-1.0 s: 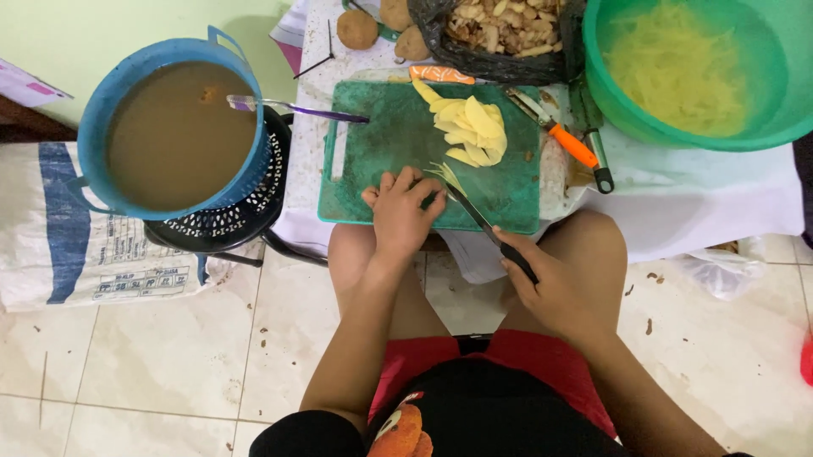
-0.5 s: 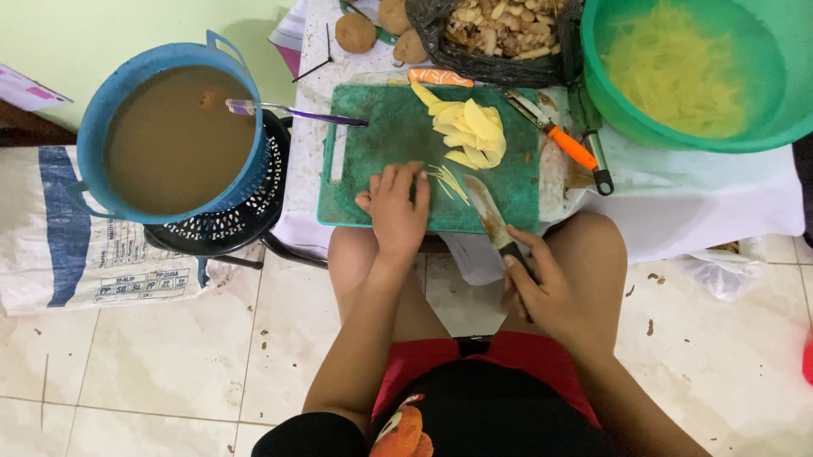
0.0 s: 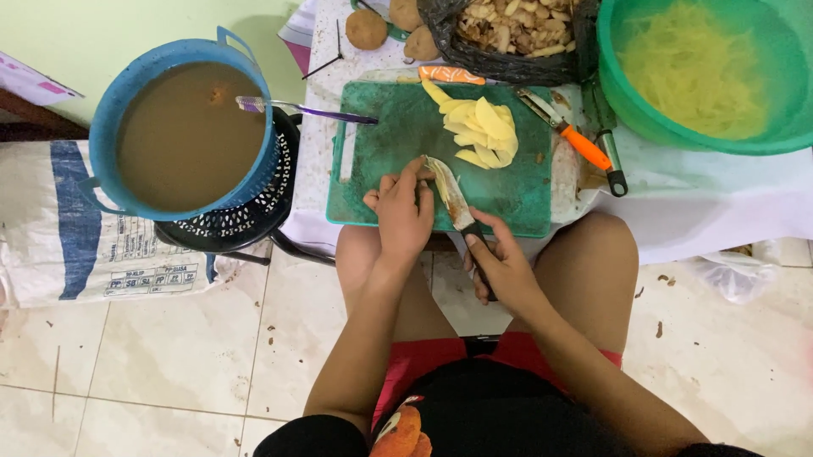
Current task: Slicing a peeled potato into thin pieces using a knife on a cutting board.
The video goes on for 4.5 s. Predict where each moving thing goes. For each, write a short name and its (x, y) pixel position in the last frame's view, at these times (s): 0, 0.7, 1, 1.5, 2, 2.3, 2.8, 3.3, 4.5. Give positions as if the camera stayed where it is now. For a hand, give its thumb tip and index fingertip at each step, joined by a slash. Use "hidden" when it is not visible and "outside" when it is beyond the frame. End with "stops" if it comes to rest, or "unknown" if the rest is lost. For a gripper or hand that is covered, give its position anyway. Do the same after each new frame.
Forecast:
black-handled kitchen knife: (464, 223) (478, 236) (496, 227) (715, 87) (733, 51) (584, 114) (556, 163) (505, 201) (490, 226)
bunch of thin potato strips: (445, 187) (458, 195) (473, 190) hidden hidden hidden hidden hidden hidden
left hand: (420, 184)/(427, 155) (441, 192)/(450, 159) (425, 189)/(424, 161) (423, 190)/(415, 160) (432, 181)/(431, 158) (477, 158)/(477, 135) (494, 114)/(489, 95) (446, 178)/(441, 171) (454, 191)/(451, 192)
right hand: (473, 238)/(471, 212) (488, 258)/(486, 227) (514, 244)/(507, 214) (721, 103)/(722, 86) (734, 82)/(746, 48) (596, 150)/(596, 116) (561, 180)/(563, 160) (521, 225)/(515, 199) (510, 262)/(500, 232)

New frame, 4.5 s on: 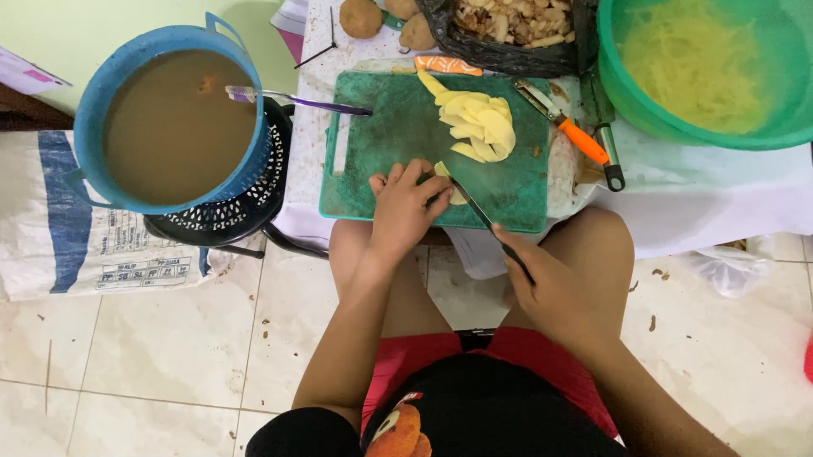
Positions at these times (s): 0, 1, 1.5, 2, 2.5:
black-handled kitchen knife: (488, 223) (469, 202) (482, 210) (470, 203) (489, 226)
right hand: (509, 260)/(498, 230) (482, 229)/(469, 198) (499, 240)/(487, 210) (485, 230)/(472, 197) (510, 260)/(496, 228)

